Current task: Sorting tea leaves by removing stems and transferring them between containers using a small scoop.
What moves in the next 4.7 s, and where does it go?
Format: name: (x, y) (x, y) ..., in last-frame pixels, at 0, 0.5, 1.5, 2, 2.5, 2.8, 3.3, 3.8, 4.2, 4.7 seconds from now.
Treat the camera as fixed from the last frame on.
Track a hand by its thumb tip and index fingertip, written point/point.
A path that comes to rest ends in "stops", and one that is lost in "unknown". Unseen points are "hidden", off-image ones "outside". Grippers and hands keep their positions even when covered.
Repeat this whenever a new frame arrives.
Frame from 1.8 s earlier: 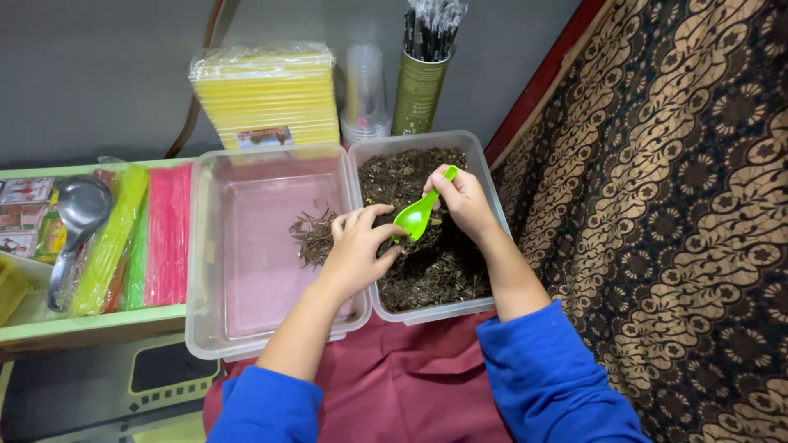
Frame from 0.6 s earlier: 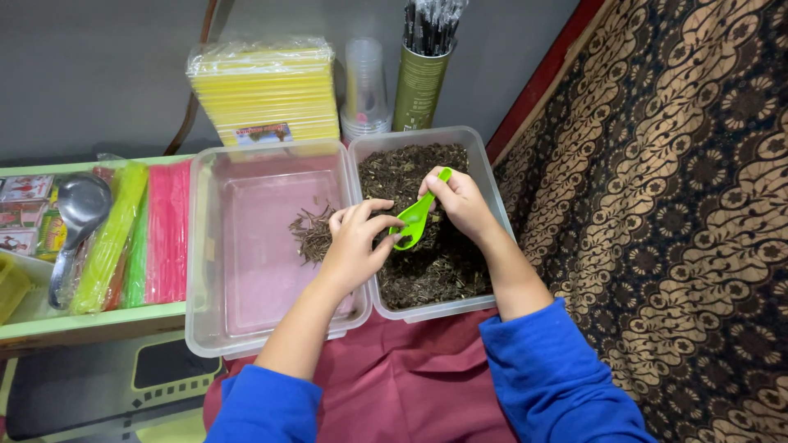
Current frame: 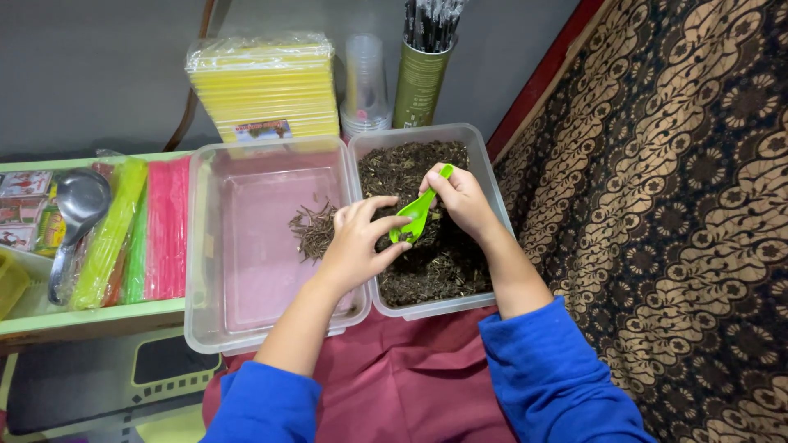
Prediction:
small green plastic scoop: (419, 207) (424, 208) (444, 168) (465, 163) (459, 179) (471, 170) (431, 174) (440, 174) (425, 191) (418, 197)
left hand: (406, 247)/(409, 224) (397, 249)/(398, 234) (358, 210)/(355, 212) (368, 225)/(349, 204) (381, 240)/(358, 202) (376, 230)/(366, 198) (379, 234)/(379, 211) (381, 238)/(387, 217) (383, 239)/(388, 221) (383, 241)/(386, 233)
right hand: (429, 175)/(419, 189) (432, 172)/(424, 188) (450, 167)/(438, 162) (466, 163)/(461, 161) (456, 173)/(449, 172) (471, 155)/(467, 153) (448, 169)/(439, 167) (460, 159)/(453, 151) (434, 175)/(427, 171) (426, 180)/(418, 176)

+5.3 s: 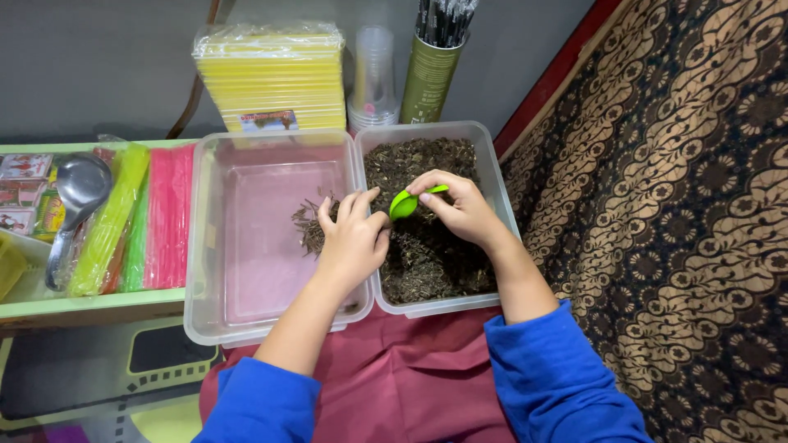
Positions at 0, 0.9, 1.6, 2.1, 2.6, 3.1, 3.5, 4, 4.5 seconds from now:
small green plastic scoop: (412, 199) (426, 194) (431, 192) (443, 170) (428, 193) (437, 192) (439, 191) (432, 199) (432, 194)
left hand: (384, 237)/(384, 230) (388, 235)/(397, 207) (392, 219)/(382, 225) (330, 190)/(328, 191) (344, 193)/(330, 185) (348, 195)/(345, 190) (392, 226)/(400, 215) (398, 236)/(402, 229) (396, 224)/(395, 220)
right hand: (420, 194)/(413, 194) (440, 170)/(434, 170) (449, 168)/(443, 168) (459, 164)/(454, 162) (435, 183)/(426, 182) (449, 169)/(443, 165) (457, 164)/(451, 161) (445, 172)/(439, 169) (447, 169)/(441, 166)

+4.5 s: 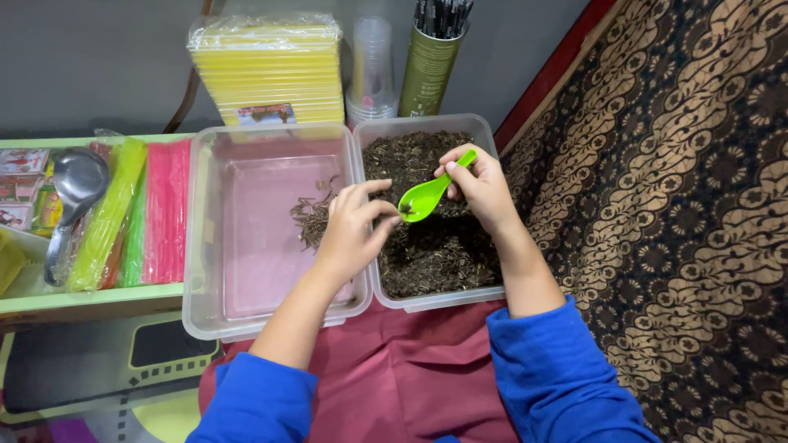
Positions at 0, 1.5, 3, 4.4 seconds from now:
small green plastic scoop: (433, 190) (460, 181) (438, 186) (468, 151)
left hand: (396, 220)/(396, 216) (342, 189)/(335, 182) (385, 213)/(389, 194) (364, 199)/(371, 194)
right hand: (448, 164)/(442, 161) (471, 163)/(462, 154) (456, 158)/(450, 156) (478, 149)/(471, 142)

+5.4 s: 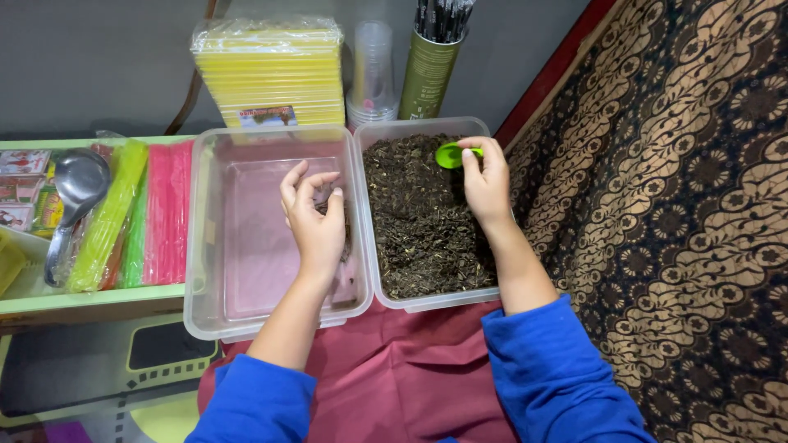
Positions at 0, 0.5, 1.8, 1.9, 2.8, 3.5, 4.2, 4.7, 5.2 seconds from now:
small green plastic scoop: (457, 154) (458, 171) (430, 196) (430, 195) (427, 202) (432, 181) (457, 184) (443, 193) (443, 186)
left hand: (338, 193)/(335, 181) (337, 195)/(333, 182) (400, 238)/(406, 222) (401, 238)/(406, 224) (391, 234)/(400, 231) (399, 243)/(393, 241) (396, 228)/(394, 225) (379, 210)/(387, 206) (330, 192)/(317, 167)
right hand: (469, 149)/(460, 143) (468, 151)/(460, 149) (448, 162)/(437, 164) (448, 161)/(437, 165) (439, 166)/(428, 171) (443, 165)/(434, 160) (468, 155)/(464, 149) (444, 169)/(443, 163) (455, 155)/(453, 153)

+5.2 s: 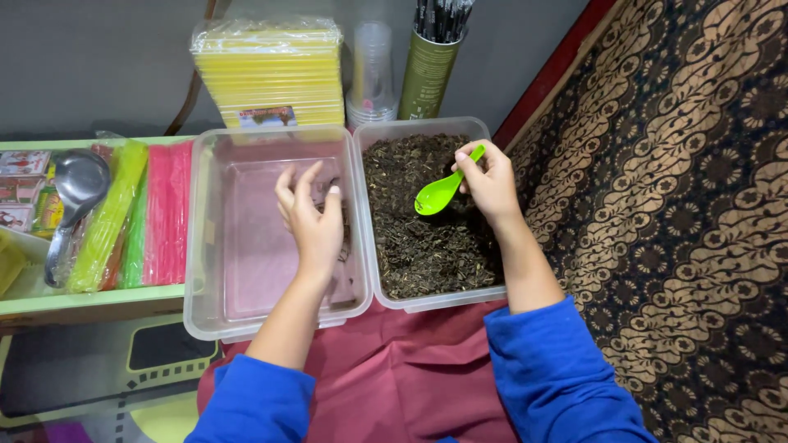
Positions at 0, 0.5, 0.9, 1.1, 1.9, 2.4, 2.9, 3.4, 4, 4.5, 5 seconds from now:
small green plastic scoop: (447, 186) (430, 201) (443, 179) (462, 157) (462, 175) (458, 176) (465, 173) (465, 161) (463, 171) (459, 182) (446, 201)
left hand: (336, 192)/(322, 167) (406, 230)/(390, 230) (394, 217)/(384, 227) (353, 195)/(347, 196) (331, 192)/(311, 180) (331, 191)/(310, 179) (347, 194)/(337, 184) (348, 194)/(340, 186) (348, 195)/(341, 188) (386, 216)/(395, 203) (409, 237)/(414, 227)
right hand: (460, 155)/(457, 153) (439, 169)/(436, 168) (458, 161)/(453, 158) (465, 162)/(459, 153) (472, 159)/(468, 154) (465, 164)/(464, 163) (490, 147)/(485, 143) (479, 149)/(471, 143) (479, 152)/(473, 148) (483, 149)/(474, 149) (467, 160)/(459, 162)

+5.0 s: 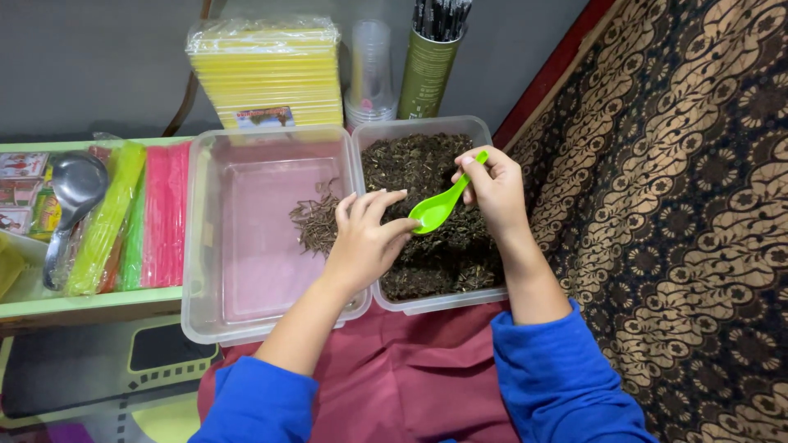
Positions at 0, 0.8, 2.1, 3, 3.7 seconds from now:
small green plastic scoop: (445, 199) (456, 147) (464, 150) (470, 146) (471, 161)
left hand: (408, 236)/(413, 226) (406, 241)/(403, 237) (351, 199)/(318, 180) (392, 239)/(380, 203) (391, 241)/(381, 210)
right hand: (466, 158)/(458, 160) (467, 153)/(464, 142) (476, 151)/(470, 140) (467, 156)/(463, 149) (463, 168)/(463, 163)

